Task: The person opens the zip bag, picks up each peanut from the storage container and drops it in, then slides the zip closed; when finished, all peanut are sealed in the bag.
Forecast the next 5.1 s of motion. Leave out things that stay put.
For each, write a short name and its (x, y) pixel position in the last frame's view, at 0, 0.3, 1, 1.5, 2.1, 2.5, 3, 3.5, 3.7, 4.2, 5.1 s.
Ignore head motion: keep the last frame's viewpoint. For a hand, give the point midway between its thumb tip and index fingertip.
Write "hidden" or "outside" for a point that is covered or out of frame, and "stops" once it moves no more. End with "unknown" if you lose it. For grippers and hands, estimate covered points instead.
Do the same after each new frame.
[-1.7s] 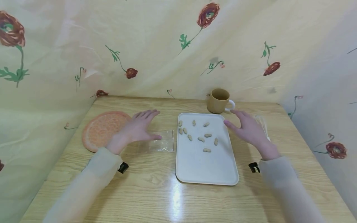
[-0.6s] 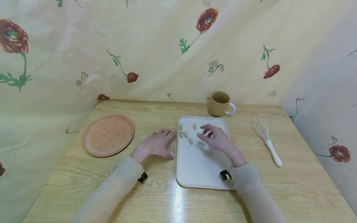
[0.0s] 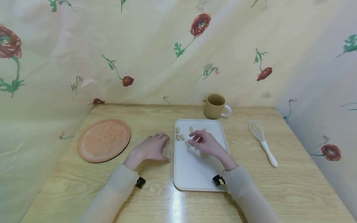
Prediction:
clear plastic zip bag: (160, 149) (162, 149) (164, 146) (170, 148) (173, 148) (175, 149) (175, 151) (173, 155) stops
left hand: (176, 149) (176, 147) (179, 143) (185, 146) (188, 145) (181, 139) (183, 145) (183, 147) (183, 147) (181, 149) (182, 153)
right hand: (195, 139) (194, 140) (192, 141) (187, 145) (187, 148) (187, 147) (186, 148) (182, 151) stops

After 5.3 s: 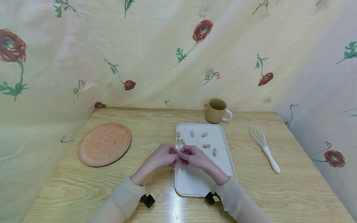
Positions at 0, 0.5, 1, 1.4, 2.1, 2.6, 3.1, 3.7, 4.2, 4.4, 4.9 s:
left hand: (184, 157) (183, 156) (183, 157) (178, 155) (174, 155) (171, 158) (173, 156) (179, 149) (185, 157) stops
right hand: (184, 155) (183, 156) (186, 156) (189, 156) (191, 157) (192, 158) (190, 158) stops

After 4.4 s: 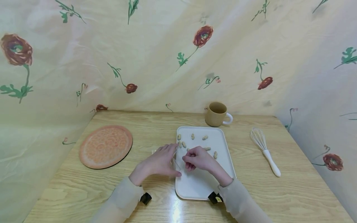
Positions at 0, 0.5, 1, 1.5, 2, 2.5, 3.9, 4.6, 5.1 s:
peanut in shell: (215, 155) (215, 155) (215, 155) (215, 155) (216, 155) (213, 153) (182, 157) hidden hidden
right hand: (190, 161) (190, 161) (206, 148) (220, 153) (220, 155) (218, 153) (186, 159) (187, 160) (192, 155)

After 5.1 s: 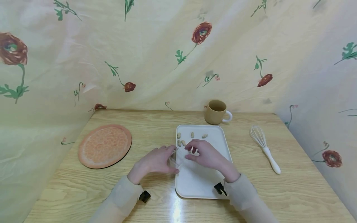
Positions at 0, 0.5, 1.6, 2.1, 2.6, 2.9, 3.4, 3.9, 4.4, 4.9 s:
peanut in shell: (205, 136) (205, 136) (204, 136) (206, 134) (197, 139) (191, 145) (183, 156) (181, 158) (181, 158) hidden
right hand: (191, 154) (206, 139) (210, 137) (211, 135) (202, 140) (196, 146) (188, 158) stops

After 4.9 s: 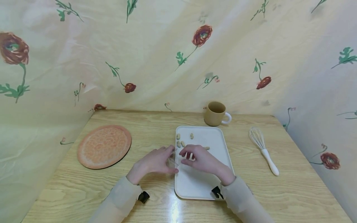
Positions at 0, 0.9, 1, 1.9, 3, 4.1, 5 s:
peanut in shell: (206, 148) (206, 148) (206, 148) (206, 149) (185, 152) (177, 160) hidden
right hand: (186, 160) (213, 143) (214, 144) (213, 149) (193, 152) (185, 161) (205, 151)

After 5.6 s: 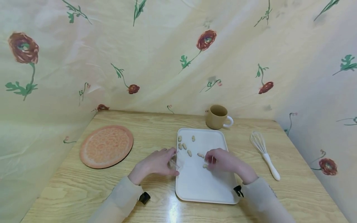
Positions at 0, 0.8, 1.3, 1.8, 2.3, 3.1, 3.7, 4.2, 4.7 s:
peanut in shell: (206, 166) (206, 166) (198, 159) (184, 158) (176, 161) hidden hidden hidden hidden
right hand: (213, 165) (212, 165) (205, 160) (191, 160) (187, 162) (194, 156) (206, 150) (207, 155) (207, 156)

